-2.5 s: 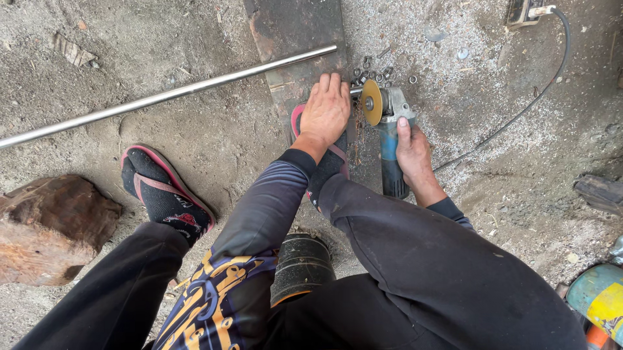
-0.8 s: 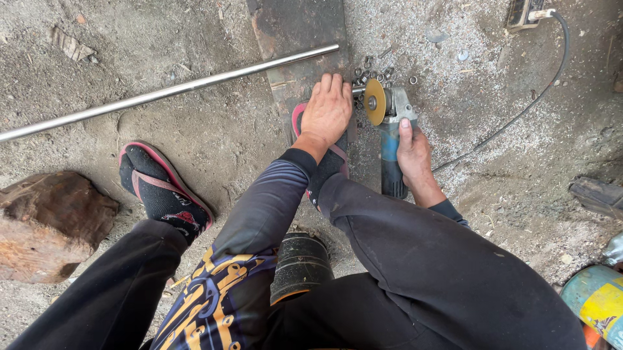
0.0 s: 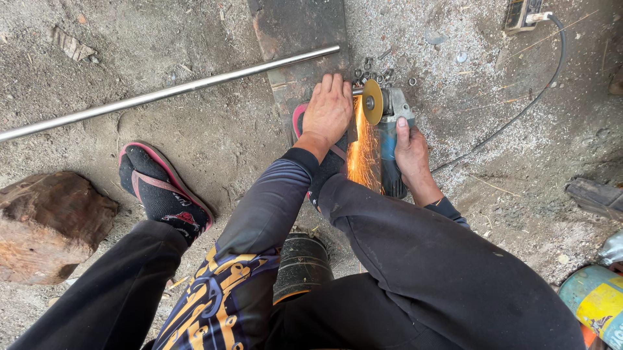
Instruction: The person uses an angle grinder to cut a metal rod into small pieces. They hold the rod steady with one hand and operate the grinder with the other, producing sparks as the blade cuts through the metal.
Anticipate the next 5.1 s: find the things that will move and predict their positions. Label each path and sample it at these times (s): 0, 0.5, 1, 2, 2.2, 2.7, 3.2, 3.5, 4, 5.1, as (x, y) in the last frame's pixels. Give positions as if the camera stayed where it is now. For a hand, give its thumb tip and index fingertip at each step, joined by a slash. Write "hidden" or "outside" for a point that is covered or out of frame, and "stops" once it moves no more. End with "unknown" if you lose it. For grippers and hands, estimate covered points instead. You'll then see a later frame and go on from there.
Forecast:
blue angle grinder with yellow disc: (390, 131) (392, 132) (391, 133) (390, 134) (390, 134) (372, 197) (372, 268) (404, 218) (414, 149) (403, 144)
long steel rod: (169, 92) (169, 92) (169, 92) (169, 92) (169, 92) (169, 92) (169, 92) (169, 92) (193, 159) (221, 129)
short steel rod piece: (357, 92) (357, 91) (357, 91) (357, 91) (356, 92) (341, 156) (326, 113) (316, 85) hidden hidden
left hand: (346, 98)/(343, 88) (346, 97)/(344, 89) (347, 97)/(344, 87) (346, 98)/(343, 88) (346, 99)/(343, 89) (333, 162)/(330, 155) (320, 243)/(317, 227) (312, 131)/(300, 109) (289, 132)/(278, 133) (309, 114)/(285, 127)
right hand: (402, 121)/(396, 129) (406, 122)/(394, 130) (404, 124)/(397, 131) (402, 126)/(392, 132) (399, 120)/(394, 131) (379, 181)/(382, 190) (380, 249)/(375, 266) (417, 205)/(404, 219) (433, 136)/(412, 144) (420, 133)/(404, 137)

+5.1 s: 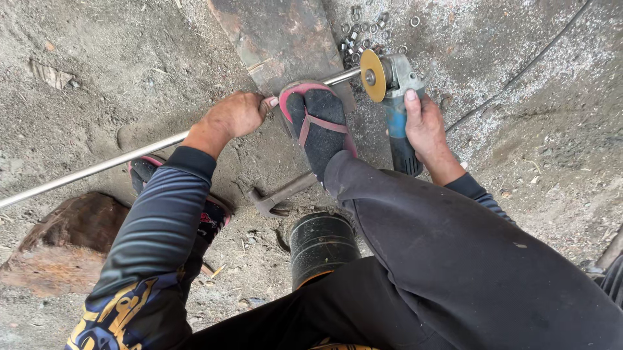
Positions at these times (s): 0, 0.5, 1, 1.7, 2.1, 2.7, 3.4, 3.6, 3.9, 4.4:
left hand: (276, 97)/(258, 116) (274, 98)/(257, 116) (273, 98)/(260, 115) (272, 100)/(259, 115) (266, 107)/(266, 106) (268, 105)/(259, 108) (270, 108)/(260, 102) (246, 109)/(240, 121) (245, 107)/(238, 114) (246, 110)/(233, 111)

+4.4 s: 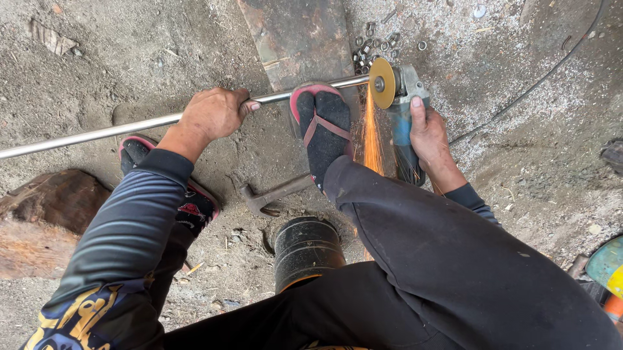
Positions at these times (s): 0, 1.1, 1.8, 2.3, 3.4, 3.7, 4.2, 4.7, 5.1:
long steel rod: (185, 117) (167, 117) (176, 114) (178, 114) (182, 114) (182, 117) (184, 117) (191, 118) (198, 106)
left hand: (259, 103)/(243, 103) (257, 108)/(248, 96) (254, 109)/(248, 98) (257, 104)/(243, 103) (255, 109)/(247, 94) (256, 109)/(248, 99) (258, 110)/(252, 98) (265, 98)/(258, 91) (272, 97)/(261, 93)
right hand: (416, 100)/(406, 115) (416, 99)/(404, 112) (416, 99)/(403, 110) (414, 99)/(403, 116) (417, 101)/(402, 120) (416, 97)/(404, 112) (415, 100)/(406, 112) (433, 100)/(409, 111) (428, 98)/(411, 107)

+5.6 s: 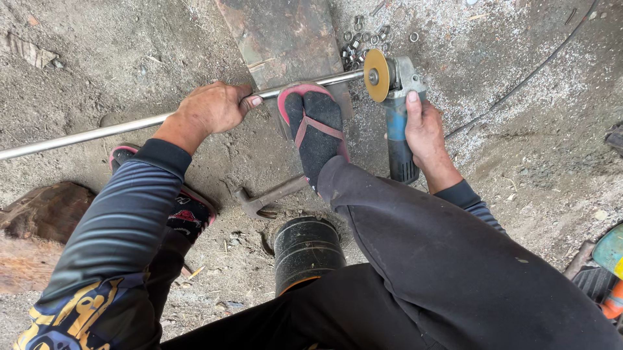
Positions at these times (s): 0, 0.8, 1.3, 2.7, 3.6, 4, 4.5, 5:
left hand: (262, 98)/(251, 93) (262, 97)/(251, 92) (262, 97)/(250, 93) (257, 106)/(249, 93) (252, 107)/(248, 90) (255, 98)/(239, 104) (256, 103)/(242, 101) (255, 107)/(244, 98)

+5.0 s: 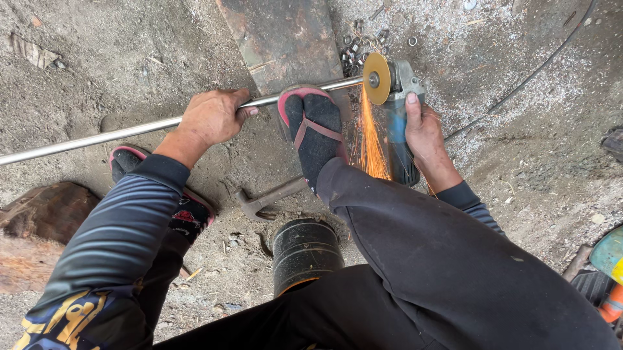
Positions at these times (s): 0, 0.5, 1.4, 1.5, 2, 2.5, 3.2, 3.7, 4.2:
left hand: (256, 111)/(246, 102) (251, 114)/(247, 100) (254, 111)/(243, 102) (256, 110)/(243, 103) (257, 109)/(251, 95) (252, 115)/(251, 98) (266, 103)/(260, 94) stops
right hand: (412, 96)/(400, 111) (412, 95)/(399, 109) (413, 99)/(399, 114) (411, 96)/(399, 113) (413, 96)/(397, 109) (403, 103)/(401, 115) (419, 97)/(400, 113) (415, 95)/(401, 106) (425, 91)/(406, 100)

